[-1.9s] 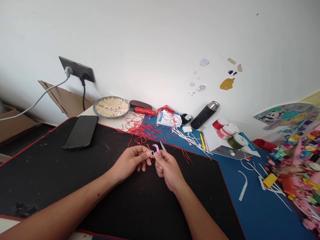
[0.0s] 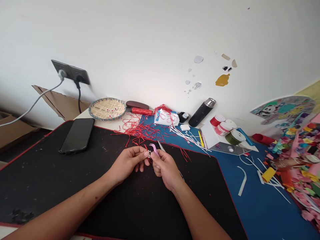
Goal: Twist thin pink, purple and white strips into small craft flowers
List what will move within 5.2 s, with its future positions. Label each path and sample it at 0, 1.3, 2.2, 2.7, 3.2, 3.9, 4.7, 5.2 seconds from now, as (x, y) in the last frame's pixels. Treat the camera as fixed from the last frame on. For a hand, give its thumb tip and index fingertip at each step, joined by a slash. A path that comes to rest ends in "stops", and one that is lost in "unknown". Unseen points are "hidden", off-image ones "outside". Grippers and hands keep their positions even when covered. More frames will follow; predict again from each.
small white and red cord flower: (149, 154) (145, 148) (146, 149) stops
left hand: (153, 152)/(149, 159) (147, 147)/(145, 152) (148, 147)/(145, 153) (148, 147)/(146, 153) (148, 148)/(145, 153) (149, 148)/(145, 154) (150, 149)/(146, 156) (149, 149)/(145, 156)
right hand: (152, 152)/(154, 159) (157, 150)/(151, 156) (155, 151)/(149, 158) (154, 152)/(149, 159) (155, 151)/(149, 159) (155, 151)/(149, 159) (153, 152)/(147, 162) (152, 153)/(147, 164)

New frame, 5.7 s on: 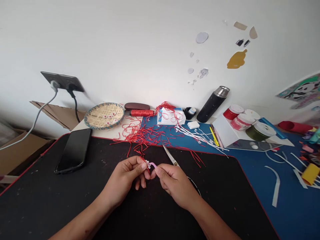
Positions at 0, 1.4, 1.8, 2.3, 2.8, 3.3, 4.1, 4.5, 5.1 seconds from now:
pink curved tweezers: (155, 167) (164, 161) (163, 163) (161, 163) (162, 162) (163, 162) (162, 164) stops
small white and red cord flower: (149, 164) (154, 168) (154, 169) (154, 169) (154, 169) (154, 169) (152, 165) stops
left hand: (150, 162)/(147, 172) (157, 167)/(152, 175) (159, 170)/(153, 177) (157, 169)/(154, 175) (158, 169)/(153, 175) (158, 171)/(155, 174) (156, 169)/(153, 168) (152, 163)/(151, 170) (150, 162)/(148, 172)
right hand: (155, 165)/(151, 179) (157, 162)/(155, 164) (156, 165)/(156, 168) (155, 165)/(156, 169) (154, 165)/(155, 168) (155, 164)/(156, 168) (154, 167)/(156, 171) (153, 166)/(154, 170) (153, 167)/(157, 174)

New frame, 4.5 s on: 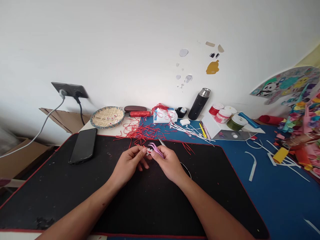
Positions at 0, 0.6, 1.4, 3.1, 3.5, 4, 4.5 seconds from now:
left hand: (149, 148)/(149, 156) (148, 148)/(147, 157) (147, 147)/(147, 156) (154, 153)/(151, 157) (153, 152)/(150, 157) (154, 152)/(151, 158) (156, 154)/(153, 158)

